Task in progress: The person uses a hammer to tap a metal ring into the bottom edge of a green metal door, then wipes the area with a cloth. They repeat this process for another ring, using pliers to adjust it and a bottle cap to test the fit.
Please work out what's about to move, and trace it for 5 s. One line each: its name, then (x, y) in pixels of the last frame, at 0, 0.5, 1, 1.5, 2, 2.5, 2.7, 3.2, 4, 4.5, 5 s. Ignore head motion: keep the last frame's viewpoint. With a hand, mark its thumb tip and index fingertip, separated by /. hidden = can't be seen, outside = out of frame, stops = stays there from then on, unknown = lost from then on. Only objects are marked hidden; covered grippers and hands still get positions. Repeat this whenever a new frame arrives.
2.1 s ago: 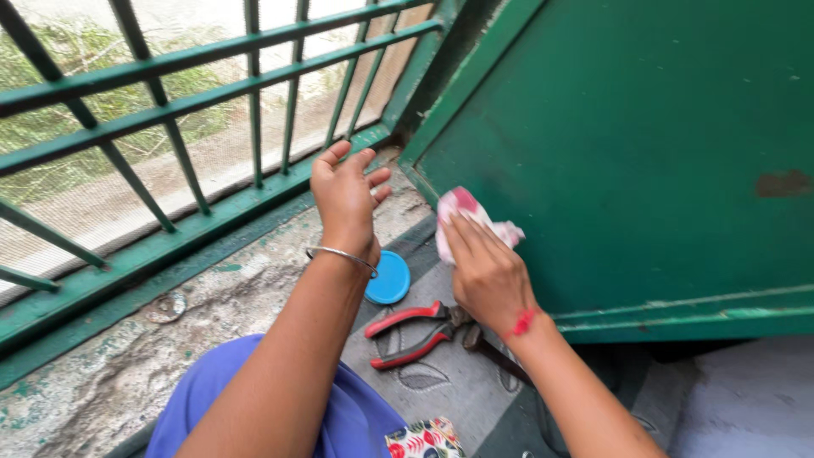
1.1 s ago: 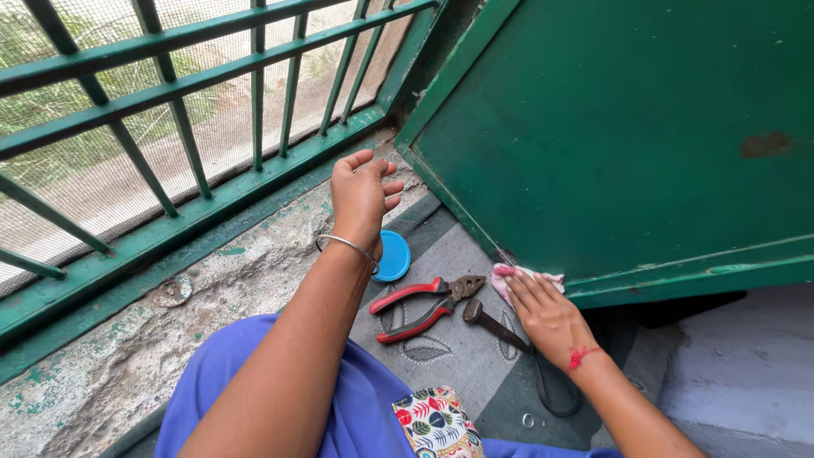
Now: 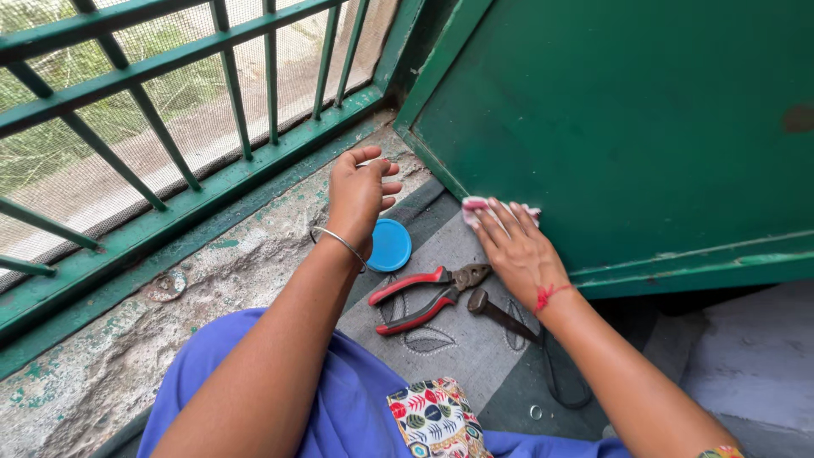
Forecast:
pink and white cloth: (493, 212) (589, 265) (641, 266) (706, 262) (580, 294) hidden hidden hidden hidden hidden hidden
left hand: (381, 164)/(378, 152) (393, 179)/(387, 165) (409, 191)/(407, 175) (412, 197)/(411, 179) (421, 196)/(420, 177) unknown
right hand: (496, 247)/(479, 219) (589, 296)/(576, 264) (633, 294)/(634, 263) (706, 295)/(696, 257) (583, 320)/(570, 286) unknown

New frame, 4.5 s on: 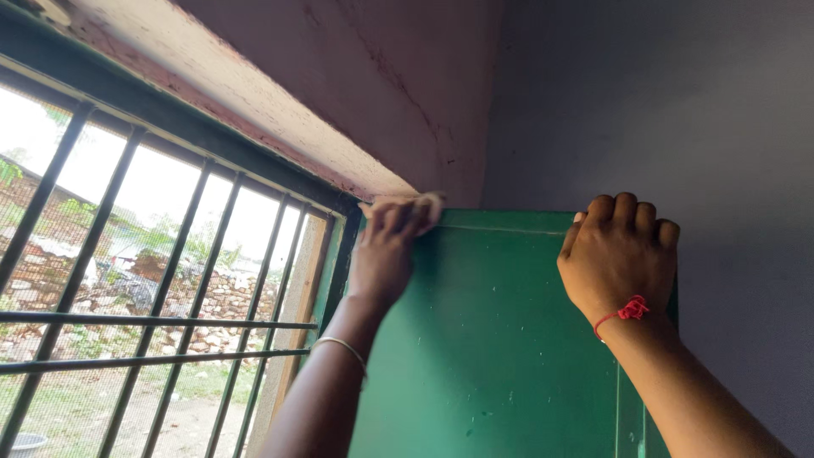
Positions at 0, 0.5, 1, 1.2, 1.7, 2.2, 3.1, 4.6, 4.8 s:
pink and white cloth: (407, 209) (521, 209) (400, 209) (390, 203) (518, 225) (378, 234) (374, 258) (523, 275) (518, 349)
left hand: (399, 244)/(425, 200) (526, 251)/(537, 211) (389, 251)/(420, 203) (396, 225)/(406, 203) (514, 276)/(545, 223) (371, 272)/(377, 230) (406, 274)/(382, 243) (551, 322)/(566, 262) (543, 408)/(555, 352)
right hand: (585, 219)/(605, 225) (582, 221)/(602, 221) (582, 222)/(598, 228) (580, 223)/(598, 230) (581, 228)/(600, 229) (557, 233)/(598, 225) (551, 229)/(592, 219) (578, 277)/(579, 277) (583, 314)/(572, 321)

